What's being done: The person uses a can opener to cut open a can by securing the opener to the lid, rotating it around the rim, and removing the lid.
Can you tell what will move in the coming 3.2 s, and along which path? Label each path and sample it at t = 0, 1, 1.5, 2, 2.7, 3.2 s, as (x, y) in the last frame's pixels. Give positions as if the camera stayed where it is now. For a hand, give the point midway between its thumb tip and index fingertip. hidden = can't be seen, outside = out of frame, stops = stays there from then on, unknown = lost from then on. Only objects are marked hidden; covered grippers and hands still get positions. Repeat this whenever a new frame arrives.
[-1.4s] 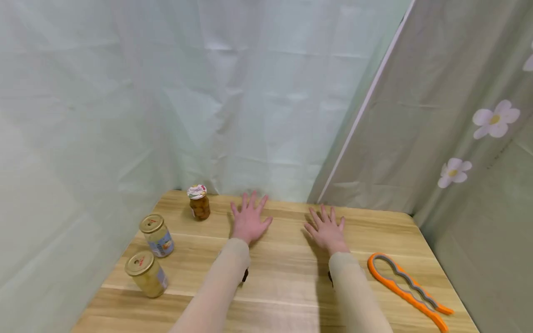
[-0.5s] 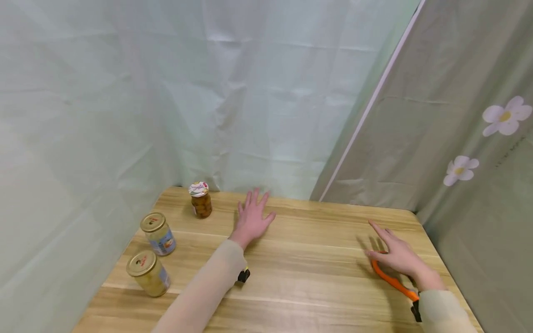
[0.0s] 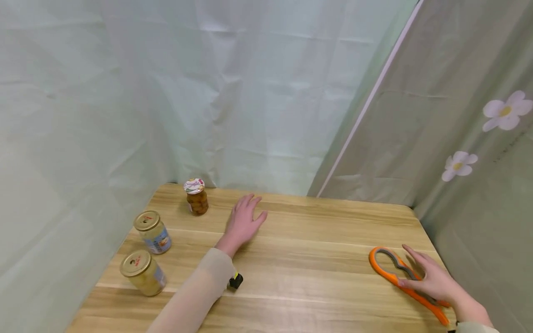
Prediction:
orange and gray jar opener: (404, 278) (406, 276) (405, 277) (400, 255) (377, 197) (368, 200)
left hand: (254, 204) (251, 215) (244, 212) (242, 210) (225, 205) (201, 200)
right hand: (393, 264) (414, 295) (421, 300) (413, 276) (369, 220) (362, 221)

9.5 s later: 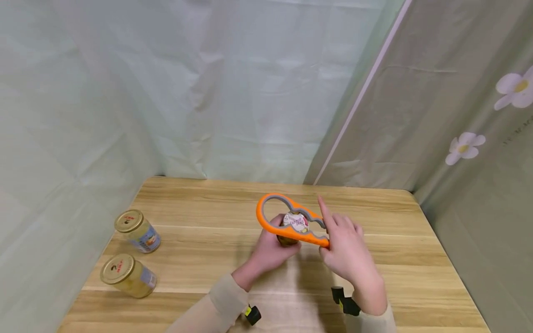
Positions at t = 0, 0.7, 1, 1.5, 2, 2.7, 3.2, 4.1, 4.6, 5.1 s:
orange and gray jar opener: (292, 221) (288, 221) (286, 221) (286, 228) (283, 221) (281, 218) (277, 215) (276, 216) (277, 219) (279, 221)
white patterned jar lid: (295, 223) (292, 223) (290, 223) (290, 228) (288, 222) (288, 219) (284, 216) (284, 217) (285, 219) (286, 221)
left hand: (290, 233) (287, 236) (285, 237) (287, 248) (286, 237) (290, 236) (284, 234) (285, 238) stops
right hand: (313, 222) (308, 226) (305, 226) (301, 230) (301, 227) stops

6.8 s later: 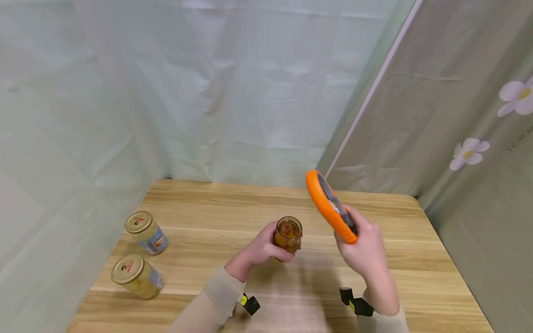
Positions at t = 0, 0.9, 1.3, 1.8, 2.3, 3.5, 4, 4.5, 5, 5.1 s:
orange and gray jar opener: (332, 207) (360, 204) (372, 204) (368, 204) (366, 204) (359, 205) (357, 205) (350, 206) (329, 218) (323, 229)
small glass jar of brown food: (287, 236) (298, 227) (308, 217) (317, 209) stops
white patterned jar lid: (334, 207) (354, 204) (367, 204) (362, 203) (360, 204) (352, 205) (350, 205) (343, 207) (330, 218) (325, 230)
left hand: (289, 250) (293, 235) (301, 221) (309, 212) (310, 207) (305, 202) (295, 203) (280, 202) (284, 215) (288, 220)
right hand: (328, 221) (343, 221) (354, 220) (351, 220) (348, 220) (343, 222) (342, 222) (337, 224) (327, 229) (325, 233)

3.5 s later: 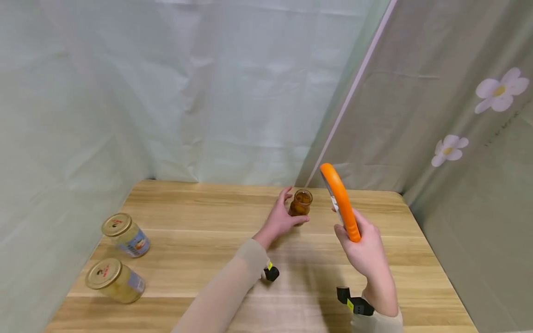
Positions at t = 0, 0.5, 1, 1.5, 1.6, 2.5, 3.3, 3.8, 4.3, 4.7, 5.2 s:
orange and gray jar opener: (341, 203) (339, 203) (333, 204) (313, 216) (307, 228) (290, 243) (286, 251) (291, 251) (297, 251) (314, 231) (327, 218)
white patterned jar lid: (335, 203) (333, 203) (326, 205) (314, 216) (308, 229) (296, 242) (294, 249) (297, 250) (294, 254) (297, 260) (292, 242)
left hand: (291, 201) (281, 201) (264, 201) (268, 215) (271, 220) (285, 235) (283, 242) (284, 246) (286, 247) (293, 252) (290, 243)
right hand: (326, 220) (325, 220) (320, 222) (310, 228) (308, 231) (302, 235) (298, 235) (304, 236) (301, 235) (317, 224) (330, 217)

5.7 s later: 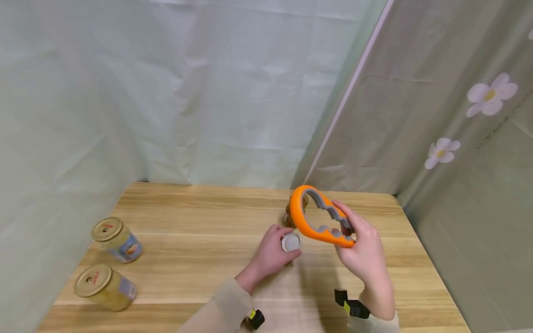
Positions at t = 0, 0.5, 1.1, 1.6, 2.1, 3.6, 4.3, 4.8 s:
right hand: (328, 219) (328, 218) (329, 218) (327, 219) (327, 219) (326, 219) (323, 231) (321, 231)

